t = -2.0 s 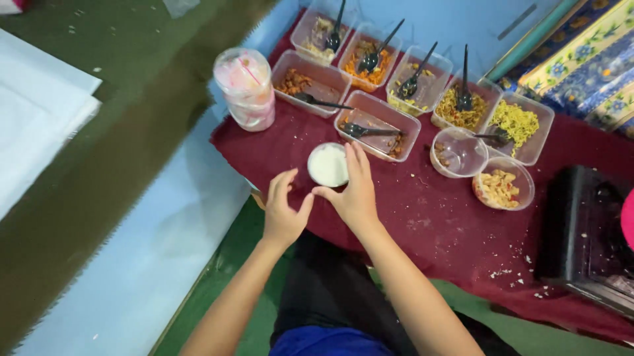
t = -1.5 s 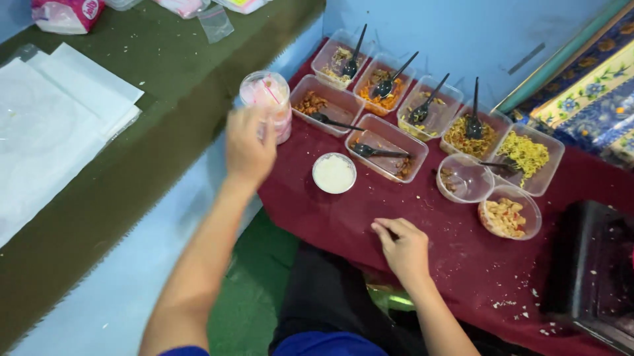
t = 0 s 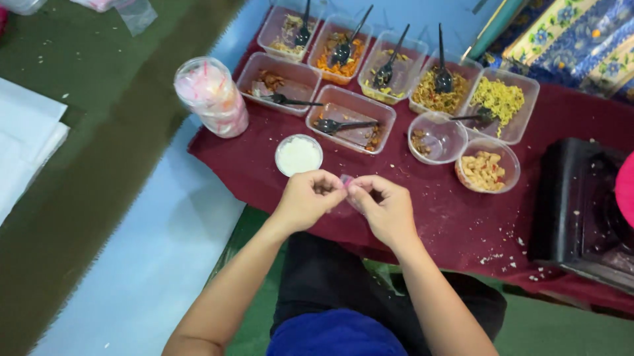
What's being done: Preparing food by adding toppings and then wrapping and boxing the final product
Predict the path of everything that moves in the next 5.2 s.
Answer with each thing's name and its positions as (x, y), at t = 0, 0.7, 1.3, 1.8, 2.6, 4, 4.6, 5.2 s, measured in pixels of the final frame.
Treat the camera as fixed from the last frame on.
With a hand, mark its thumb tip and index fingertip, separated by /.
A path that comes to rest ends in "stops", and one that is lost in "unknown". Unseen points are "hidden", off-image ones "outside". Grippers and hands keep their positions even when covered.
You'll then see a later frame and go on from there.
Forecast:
small clear zip bag: (348, 186) (370, 188) (393, 220) (402, 206) (383, 227) (371, 166) (359, 166) (381, 173)
black plastic fork: (340, 126) (340, 126) (340, 126) (340, 126) (340, 126) (455, 178) (419, 236) (430, 217)
round tub of tofu pieces with chili: (487, 166) (487, 166) (487, 166) (487, 166) (487, 166) (488, 164) (431, 206) (432, 191)
left hand: (344, 194)/(343, 188) (266, 123)/(272, 118) (379, 217)/(379, 212) (399, 228)/(400, 223) (368, 229)/(381, 228) (355, 156)/(354, 159) (352, 164)/(352, 161) (379, 164)/(380, 161)
right hand: (351, 189)/(349, 185) (376, 185)/(376, 181) (400, 218)/(406, 212) (396, 227)/(407, 219) (399, 231)/(391, 225) (461, 196)/(472, 187) (434, 240)/(434, 230) (434, 225)/(441, 208)

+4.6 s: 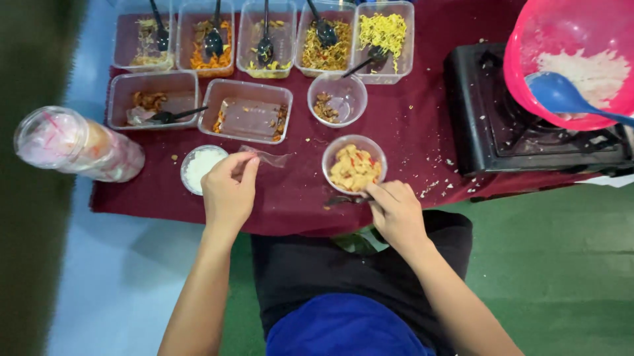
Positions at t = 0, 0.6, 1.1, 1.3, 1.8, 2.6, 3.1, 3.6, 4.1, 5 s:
small clear zip bag: (266, 157) (293, 154) (294, 140) (300, 134) (305, 134) (307, 133) (305, 134) (305, 134) (314, 119) hidden
black plastic fork: (355, 199) (353, 178) (397, 158) (393, 153) (356, 150) (359, 158) (355, 157) (352, 154) (392, 142) (400, 125)
left hand: (256, 158)/(256, 155) (287, 147)/(287, 142) (282, 146)/(287, 139) (311, 144)/(308, 134) (320, 157)/(311, 134) (320, 154)/(310, 133) (320, 155)/(311, 134) (319, 152)/(310, 134) (327, 135)/(320, 132) (344, 153)/(345, 145)
right hand: (370, 196)/(365, 187) (362, 183)/(360, 165) (421, 168)/(423, 161) (424, 153)/(429, 145) (371, 144)/(365, 141) (374, 161)/(368, 158) (371, 162)/(364, 158) (371, 152)/(364, 150) (421, 141)/(414, 138) (433, 108)/(426, 106)

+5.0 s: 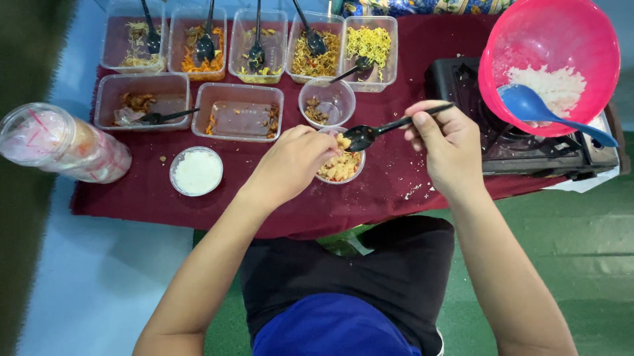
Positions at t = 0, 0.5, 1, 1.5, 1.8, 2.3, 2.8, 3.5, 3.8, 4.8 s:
small clear zip bag: hidden hidden hidden hidden (338, 146) (343, 146) (340, 145) (338, 145) (320, 148) (315, 146)
black plastic fork: (386, 128) (368, 122) (356, 116) (405, 177) (379, 148) (367, 115) (369, 112) (374, 110) (378, 151) (348, 173)
left hand: (333, 155)/(334, 148) (341, 159)/(345, 155) (346, 162)/(343, 162) (339, 156)/(336, 153) (344, 166)/(345, 160) (339, 153)/(336, 146) (329, 154)/(334, 150) (329, 155)/(332, 152) (316, 150)/(317, 149) (311, 149)/(312, 147)
right hand: (416, 113)/(410, 112) (377, 103)/(367, 102) (360, 94)/(352, 93) (375, 114)/(366, 132) (346, 142)/(369, 142) (356, 136)/(370, 133) (354, 142)/(373, 135) (354, 136)/(373, 131) (404, 107)/(383, 125) (347, 180)/(346, 176)

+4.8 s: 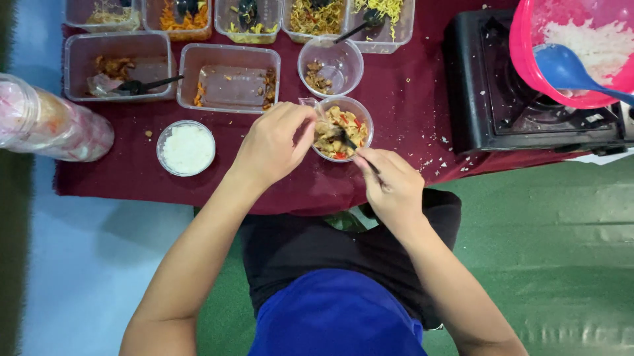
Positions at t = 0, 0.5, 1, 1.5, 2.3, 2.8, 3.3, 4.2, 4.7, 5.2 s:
small clear zip bag: (319, 119) (317, 117) (315, 116) (335, 120) (338, 134) (331, 127) (325, 131) (322, 133) stops
black plastic fork: (357, 150) (356, 143) (368, 130) (386, 123) (373, 127) (395, 120) (368, 128) (357, 132) (358, 123) (367, 129)
left hand: (314, 122)/(315, 120) (311, 121)/(314, 120) (310, 118)/(311, 117) (329, 125)/(329, 122) (334, 132)/(335, 133) (324, 130)/(327, 128) (320, 134)/(321, 129) (316, 140)/(318, 137) (319, 139)/(319, 134) (314, 146)/(313, 146)
right hand: (355, 157)/(354, 153) (355, 148)/(353, 144) (396, 135)/(390, 130) (414, 141)/(413, 134) (389, 126)/(383, 123) (422, 115)/(413, 114) (383, 129)/(378, 126) (361, 140)/(360, 135) (382, 130)/(379, 123) (386, 128)/(383, 126)

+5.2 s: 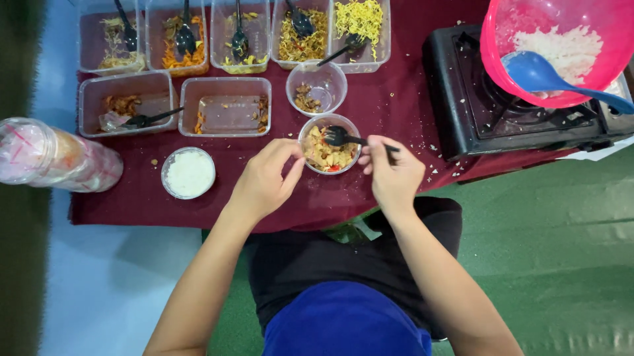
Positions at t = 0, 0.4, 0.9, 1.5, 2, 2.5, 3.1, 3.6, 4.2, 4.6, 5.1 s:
small clear zip bag: (310, 150) (310, 153) (315, 145) (317, 146) (309, 141) (306, 140) (310, 140) (311, 141) (315, 142) (310, 138) (326, 156)
black plastic fork: (354, 140) (341, 141) (365, 134) (369, 140) (346, 157) (354, 154) (355, 154) (382, 136) (344, 142) (356, 147) (349, 147)
left hand: (304, 160)/(303, 160) (307, 163)/(304, 163) (311, 147)/(312, 145) (312, 148)/(312, 144) (304, 144)/(305, 141) (300, 142)/(301, 140) (302, 143)/(303, 141) (308, 139)/(306, 139) (311, 145)/(311, 145) (311, 135)/(305, 134) (326, 150)/(326, 147)
right hand: (372, 139)/(369, 136) (354, 137)/(352, 137) (392, 139)/(388, 134) (386, 147)/(385, 140) (356, 156)/(355, 155) (380, 147)/(372, 149) (376, 144)/(369, 148) (415, 133)/(404, 134) (355, 163)/(352, 157) (373, 139)/(370, 143) (332, 152)/(338, 128)

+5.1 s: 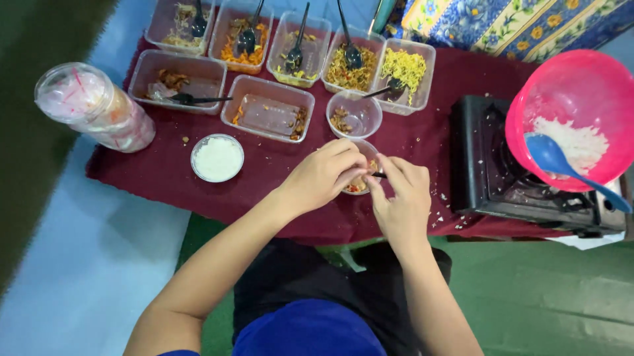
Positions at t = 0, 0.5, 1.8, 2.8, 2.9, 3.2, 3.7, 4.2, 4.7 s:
small round cup of white rice: (217, 158) (217, 158) (217, 158) (217, 158) (217, 158) (217, 158) (213, 156) (200, 157) (204, 160)
small clear zip bag: (361, 176) (364, 165) (356, 201) (292, 227) (286, 224) (275, 197) (256, 166) stops
black plastic fork: (377, 175) (369, 163) stops
left hand: (363, 171)/(363, 168) (352, 156)/(351, 155) (359, 197)/(361, 190) (296, 218)/(296, 216) (288, 209)/(289, 206) (261, 180)/(213, 153) (230, 173)/(187, 129) (219, 170)/(171, 139) (72, 95)/(63, 93)
right hand: (366, 174)/(378, 154) (379, 169)/(378, 166) (367, 196)/(371, 192) (300, 217)/(300, 219) (293, 209)/(292, 210) (282, 189)/(279, 191) (268, 154)/(273, 141) (272, 182)/(274, 169) (307, 203)/(307, 202)

